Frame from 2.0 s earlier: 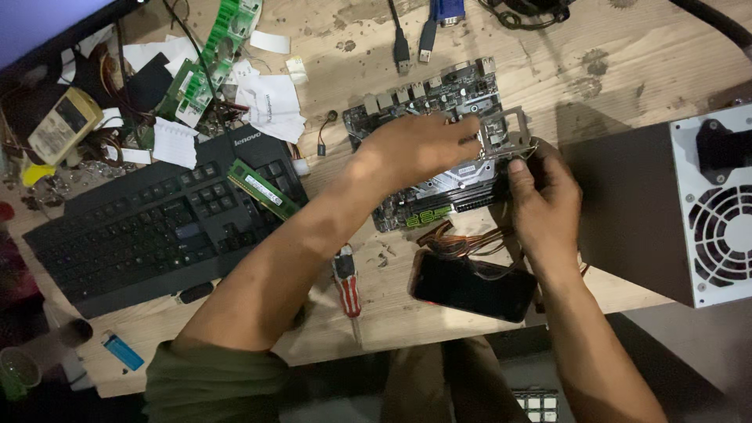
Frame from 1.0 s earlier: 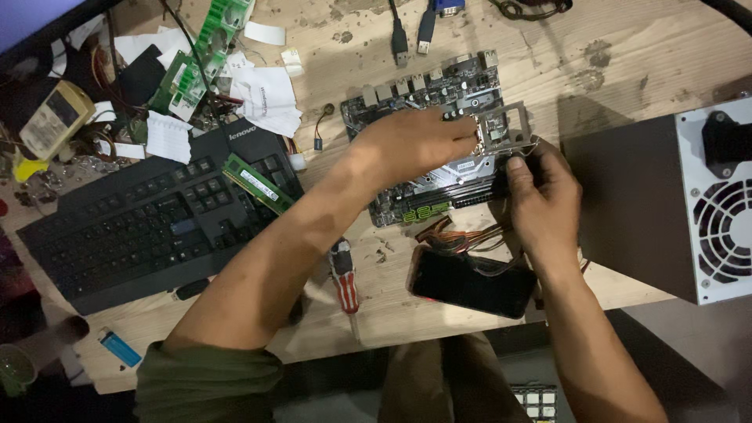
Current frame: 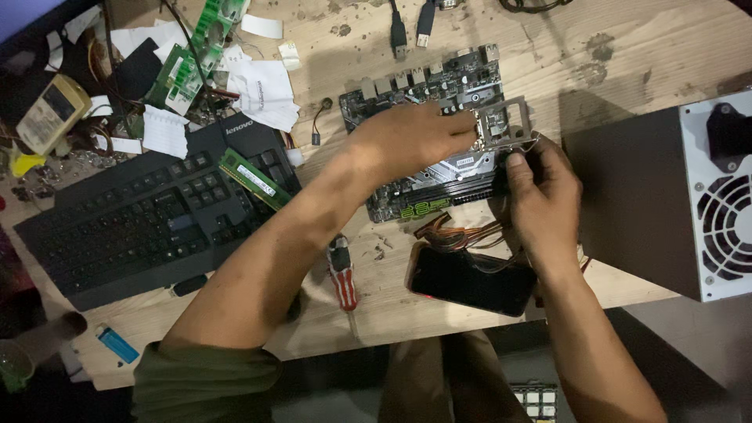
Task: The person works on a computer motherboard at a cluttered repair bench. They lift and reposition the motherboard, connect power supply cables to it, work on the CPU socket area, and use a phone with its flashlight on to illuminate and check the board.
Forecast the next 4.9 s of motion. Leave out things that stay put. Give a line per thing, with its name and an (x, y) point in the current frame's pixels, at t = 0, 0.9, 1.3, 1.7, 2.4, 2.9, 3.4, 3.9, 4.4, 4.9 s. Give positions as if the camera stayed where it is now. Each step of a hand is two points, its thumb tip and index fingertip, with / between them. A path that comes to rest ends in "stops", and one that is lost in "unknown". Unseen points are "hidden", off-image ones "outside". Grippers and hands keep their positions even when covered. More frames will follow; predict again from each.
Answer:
24-pin power connector with multicolored wires: (434, 227) (434, 227) (434, 227) (434, 227) (434, 227) (434, 227) (434, 227) (437, 234) (476, 221) (475, 211)
metal CPU socket retention bracket: (504, 123) (504, 123) (504, 123) (450, 128) (445, 131) (446, 138) (446, 139) (448, 133) stops
left hand: (436, 147)/(464, 139) (440, 139)/(473, 138) (452, 150)/(459, 140) (418, 162)/(435, 122) (430, 171)/(427, 139) (412, 164)/(425, 133) (416, 163)/(428, 127) (417, 252)/(410, 245) (465, 230)/(473, 223) (464, 222)/(474, 217)
right hand: (513, 155)/(514, 135) (468, 316)/(495, 258) (502, 285)/(561, 225) (485, 164)/(490, 154) (491, 159)/(486, 153) (443, 169)/(482, 134) (441, 169)/(478, 120) (445, 263)/(460, 247) (490, 235)/(483, 241) (484, 217)/(480, 226)

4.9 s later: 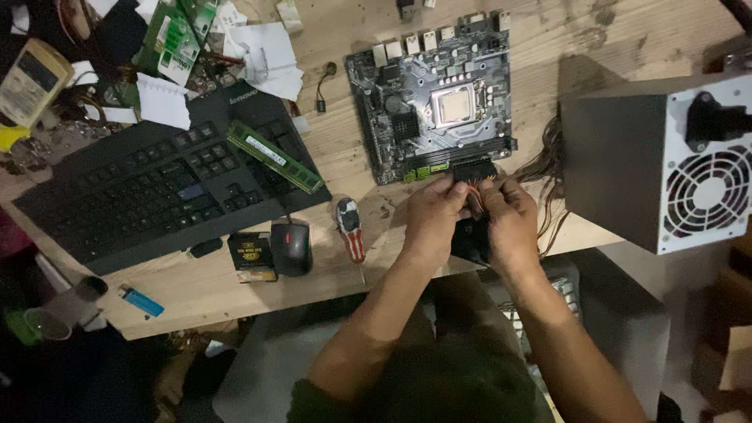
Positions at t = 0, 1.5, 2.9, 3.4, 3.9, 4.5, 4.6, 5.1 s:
24-pin power connector with multicolored wires: (474, 173) (470, 162) (473, 155) (477, 154) (477, 152) (486, 164) (485, 165) (489, 178)
left hand: (464, 184)/(473, 178) (459, 172)/(470, 171) (456, 167)/(449, 157) (453, 171)/(463, 147) (455, 171)/(464, 143) (462, 166)/(463, 155) (462, 167)/(467, 153) (465, 168)/(479, 152)
right hand: (485, 182)/(480, 191) (484, 170)/(475, 176) (494, 159)/(481, 161) (492, 159)/(480, 161) (492, 158)/(479, 161) (517, 161)/(505, 155) (518, 166)/(502, 150) (491, 184)/(489, 176)

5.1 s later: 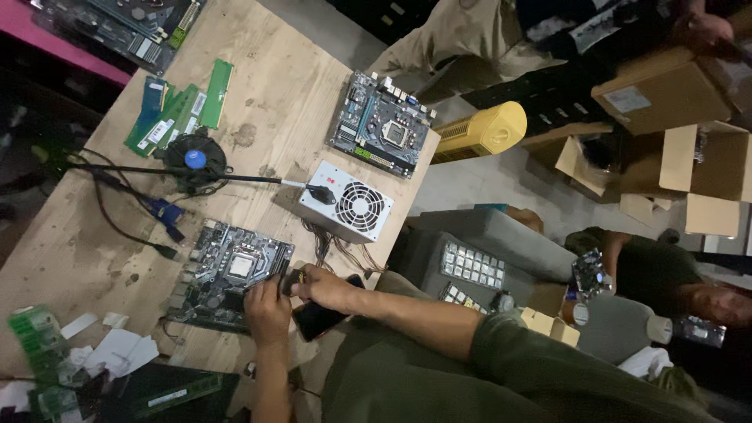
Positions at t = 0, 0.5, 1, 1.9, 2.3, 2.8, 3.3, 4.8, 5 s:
24-pin power connector with multicolored wires: (291, 282) (292, 280) (283, 278) (283, 276) (276, 275) (278, 276) (278, 277) (286, 289) (286, 289)
left hand: (281, 287)/(277, 275) (275, 292)/(265, 276) (274, 295)/(257, 279) (280, 297)/(269, 285) (276, 294)/(266, 283) (279, 299)/(268, 283) (271, 292)/(272, 286) (243, 317)/(233, 309) (295, 336)/(292, 327)
right hand: (287, 289)/(288, 283) (295, 284)/(285, 274) (290, 281)/(289, 278) (285, 280)/(284, 278) (278, 276)/(283, 274) (275, 276)/(295, 280) (270, 286)/(282, 289) (316, 280)/(319, 273) (371, 286)/(371, 279)

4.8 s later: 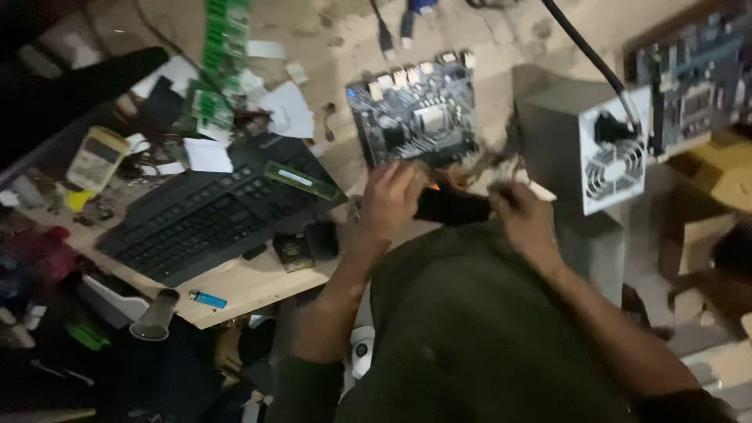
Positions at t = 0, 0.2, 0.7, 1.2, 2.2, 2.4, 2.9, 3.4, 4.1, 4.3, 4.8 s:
CPU power cable with small plug: hidden hidden (519, 219) (496, 196) (491, 205) (489, 154) (477, 76) (464, 79) (475, 86) (478, 85) (470, 84)
left hand: (417, 175)/(416, 161) (437, 224)/(441, 215) (433, 243)/(436, 229) (448, 224)/(443, 202) (454, 220)/(458, 210) (436, 168)/(439, 154) (468, 84)/(476, 62) (454, 86)/(466, 62) (464, 82)/(464, 67) stops
right hand: (496, 195)/(499, 188) (515, 229)/(516, 221) (518, 228)/(531, 215) (482, 211)/(484, 185) (487, 215)/(491, 192) (488, 165)/(495, 143) (485, 88)/(484, 74) (472, 87)/(473, 73) (491, 83)/(489, 71) (489, 87)/(488, 74) (477, 97)/(481, 83)

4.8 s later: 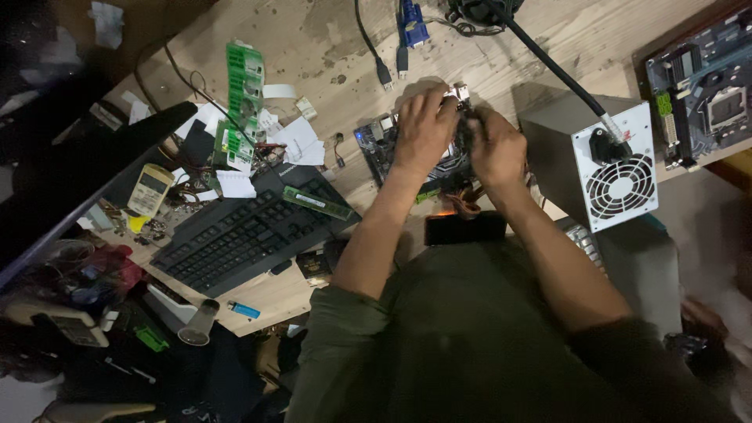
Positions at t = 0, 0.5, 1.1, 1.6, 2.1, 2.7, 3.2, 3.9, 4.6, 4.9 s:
black and silver motherboard: (416, 143) (416, 146) (418, 147) (421, 148) (417, 157) stops
black USB cable: (383, 73) (383, 73) (383, 73) (383, 73) (388, 68) (398, 102) (391, 106) (382, 109) stops
black USB cable: (402, 60) (402, 60) (402, 60) (402, 60) hidden hidden hidden (402, 61) (405, 89) (406, 104)
left hand: (460, 113)/(458, 94) (457, 113)/(458, 95) (456, 113)/(458, 97) (409, 121)/(407, 94) (390, 144)/(371, 121) (391, 136)/(375, 126) stops
right hand: (472, 121)/(476, 108) (460, 111)/(466, 101) (455, 110)/(463, 108) (448, 108)/(460, 98) (368, 78)/(383, 80) (390, 98)/(406, 103) (387, 105)/(386, 97) (385, 62)/(410, 60) (401, 91)/(400, 92) (400, 102)/(403, 104)

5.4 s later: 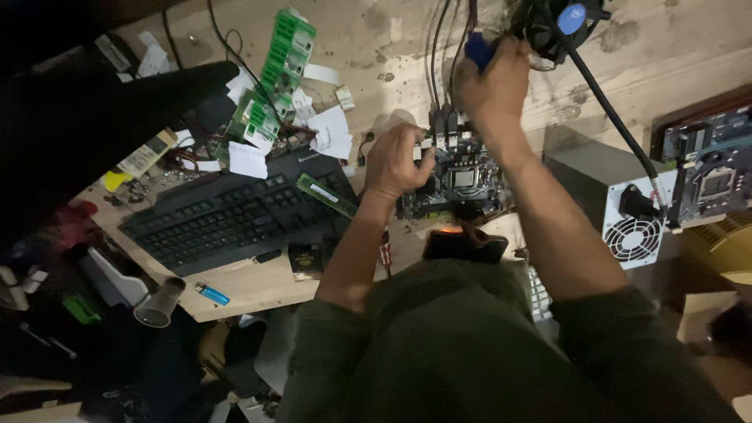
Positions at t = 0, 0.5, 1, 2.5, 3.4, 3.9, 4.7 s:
black smartphone: (465, 247) (465, 247) (465, 247) (465, 247) (459, 251) (441, 189) (454, 119)
VGA cable with blue plug: (478, 51) (482, 86) (482, 92) (467, 85) stops
thin cooler fan wire with white plug: (519, 59) (519, 59) (519, 59) (537, 63) (549, 115) (531, 142) (520, 142)
left hand: (431, 148)/(419, 135) (422, 141)/(407, 131) (426, 135)/(410, 123) (426, 142)/(411, 127) (445, 269)/(448, 248) (439, 221)/(436, 184) (461, 150)/(453, 131)
right hand: (473, 47)/(497, 28) (481, 92)/(480, 67) (480, 106)/(483, 73) (501, 65)/(507, 59) (538, 112)/(534, 99) (526, 143)/(526, 136) (515, 141)/(517, 135)

